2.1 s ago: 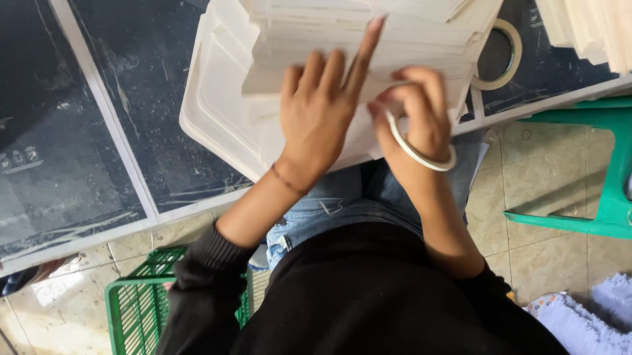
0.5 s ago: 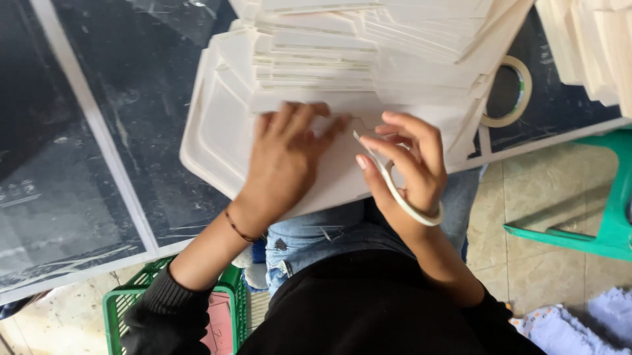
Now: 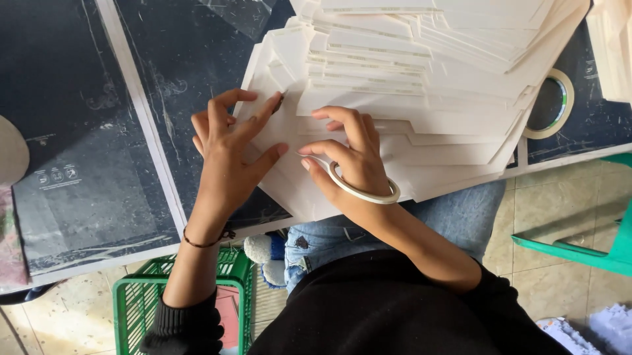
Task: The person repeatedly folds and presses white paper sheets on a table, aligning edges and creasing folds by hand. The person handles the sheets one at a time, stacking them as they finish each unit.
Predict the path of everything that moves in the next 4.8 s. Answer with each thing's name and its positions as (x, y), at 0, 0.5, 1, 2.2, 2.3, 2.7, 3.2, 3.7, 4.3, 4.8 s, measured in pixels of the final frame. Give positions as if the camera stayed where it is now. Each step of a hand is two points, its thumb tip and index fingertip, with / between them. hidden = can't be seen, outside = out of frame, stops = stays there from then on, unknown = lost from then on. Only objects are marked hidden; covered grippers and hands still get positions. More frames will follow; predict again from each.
thin white tape roll: (363, 182) (358, 188) (454, 184) (445, 231) (419, 228) (374, 226) (475, 211) (497, 217) (465, 211) (443, 227)
fanned stack of white paper sheets: (410, 84) (410, 84) (410, 84) (410, 84) (410, 84) (410, 84) (410, 84) (414, 89) (415, 94) (416, 98)
left hand: (285, 143)/(279, 96) (288, 146)/(271, 90) (288, 144)/(272, 94) (295, 172)/(327, 133) (291, 178)/(298, 135) (308, 192)/(292, 149) (309, 192)/(293, 146) (398, 144)/(424, 115) (364, 179)/(397, 156) (317, 176)/(342, 146)
right hand: (305, 157)/(305, 153) (303, 152)/(303, 146) (403, 147)/(414, 155) (391, 186)/(394, 184) (362, 194)/(367, 193) (321, 193)/(329, 196) (415, 176)/(428, 182) (434, 164)/(457, 173) (422, 164)/(429, 167) (390, 187)/(392, 182)

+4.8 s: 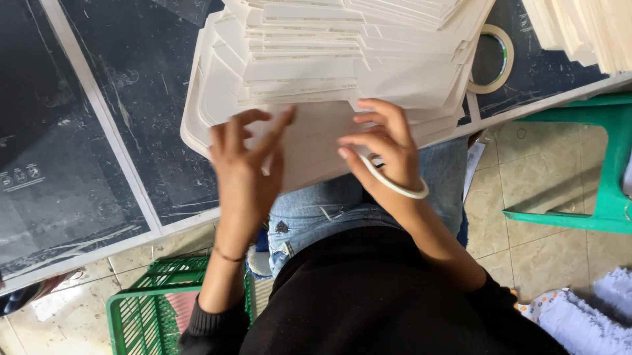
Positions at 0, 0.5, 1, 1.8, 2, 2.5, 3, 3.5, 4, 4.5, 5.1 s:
thin white tape roll: (396, 177) (340, 191) (421, 161) (427, 156) (420, 155) (393, 175) (338, 193) (418, 164) (446, 151) (417, 160) (414, 186)
fanned stack of white paper sheets: (355, 59) (355, 59) (355, 59) (365, 51) (361, 53) (358, 56) (358, 56) (358, 56) (362, 52) (366, 50) (360, 57)
left hand: (275, 147)/(290, 111) (279, 168)/(256, 120) (292, 162)/(275, 110) (320, 92)/(371, 57) (326, 142)/(346, 116) (290, 143)/(310, 108) (274, 167)/(256, 120) (276, 169)/(260, 129) (370, 143)/(374, 73) (319, 105)/(364, 74) (334, 145)/(359, 120)
right hand: (342, 146)/(342, 140) (284, 169)/(288, 168) (367, 138)/(380, 142) (376, 118)/(384, 117) (375, 118)/(379, 118) (341, 151)/(343, 140) (284, 171)/(285, 170) (368, 138)/(379, 141) (384, 118)/(399, 123) (379, 123)/(381, 122) (367, 142)/(370, 142)

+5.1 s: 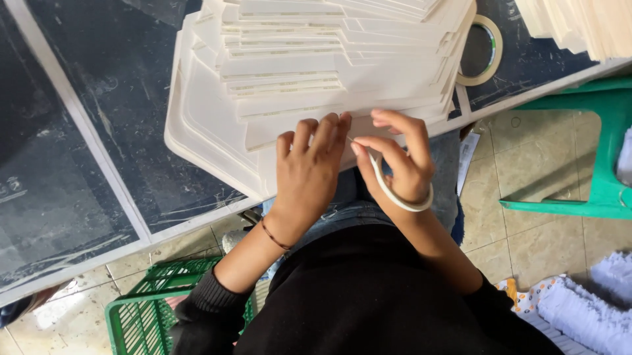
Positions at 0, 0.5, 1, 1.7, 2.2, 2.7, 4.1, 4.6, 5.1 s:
thin white tape roll: (404, 184) (326, 190) (399, 162) (438, 146) (415, 148) (413, 185) (434, 159) (415, 157) (400, 185)
fanned stack of white paper sheets: (344, 54) (340, 52) (340, 52) (347, 52) (344, 48) (337, 61) (342, 56) (344, 51) (336, 44)
left hand: (323, 145)/(346, 119) (253, 172)/(215, 120) (263, 173)/(226, 124) (316, 113)/(347, 79) (314, 128)/(336, 100) (321, 152)/(347, 125) (334, 121)/(356, 86) (314, 150)/(340, 123) (293, 159)/(313, 120)
right hand: (355, 141)/(357, 141) (273, 175)/(275, 174) (349, 138)/(362, 138) (367, 115)/(391, 119) (371, 115)/(373, 114) (363, 142)/(362, 135) (372, 128)/(388, 132) (366, 128)/(371, 129) (349, 154)/(350, 146)

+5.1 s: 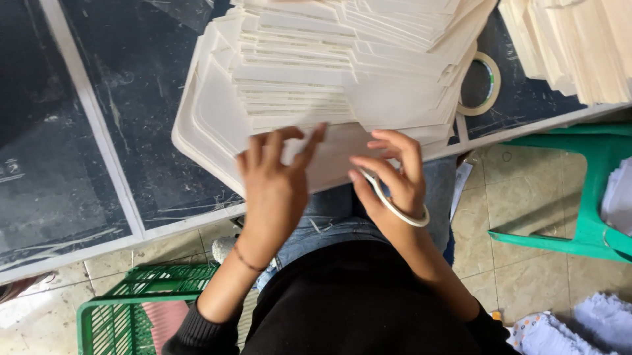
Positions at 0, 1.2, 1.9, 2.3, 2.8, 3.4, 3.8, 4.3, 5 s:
thin white tape roll: (399, 201) (407, 183) (415, 168) (400, 191) (354, 203) (343, 209) (409, 182) (439, 180) (406, 183)
fanned stack of white paper sheets: (348, 71) (348, 71) (364, 26) (350, 44) (339, 76) (339, 76) (339, 76) (349, 86) (349, 99)
left hand: (295, 168)/(320, 132) (297, 182)/(294, 136) (313, 146)/(343, 118) (332, 163)/(355, 137) (257, 185)/(250, 144) (267, 188)/(249, 148) (268, 187)/(253, 148) (347, 116)/(388, 78) (335, 167)/(348, 140)
right hand: (351, 167)/(354, 160) (358, 164)/(370, 166) (372, 144)/(376, 142) (360, 152)/(363, 151) (300, 190)/(300, 185) (292, 185)/(294, 176) (358, 158)/(368, 162) (385, 129)/(398, 142) (360, 145)/(364, 150)

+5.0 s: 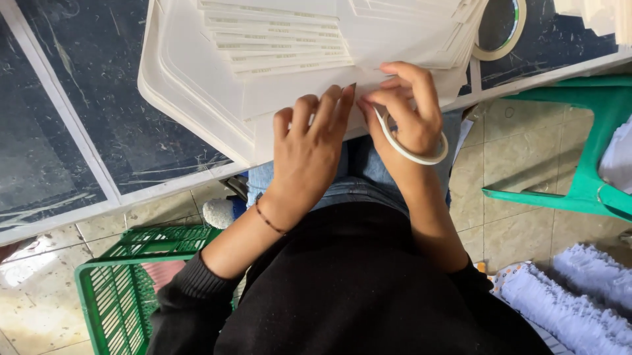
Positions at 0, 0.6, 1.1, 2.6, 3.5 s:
thin white tape roll: (414, 138) (336, 175) (330, 182) (425, 124) (443, 167)
fanned stack of white paper sheets: (351, 35) (341, 43) (341, 43) (346, 9) outside
left hand: (333, 120)/(348, 88) (257, 144)/(248, 107) (257, 148)/(250, 116) (307, 120)/(336, 92) (349, 127)/(364, 84)
right hand: (362, 94)/(367, 100) (273, 158)/(278, 160) (269, 156)/(276, 158) (377, 81)/(377, 78) (385, 135)/(392, 130)

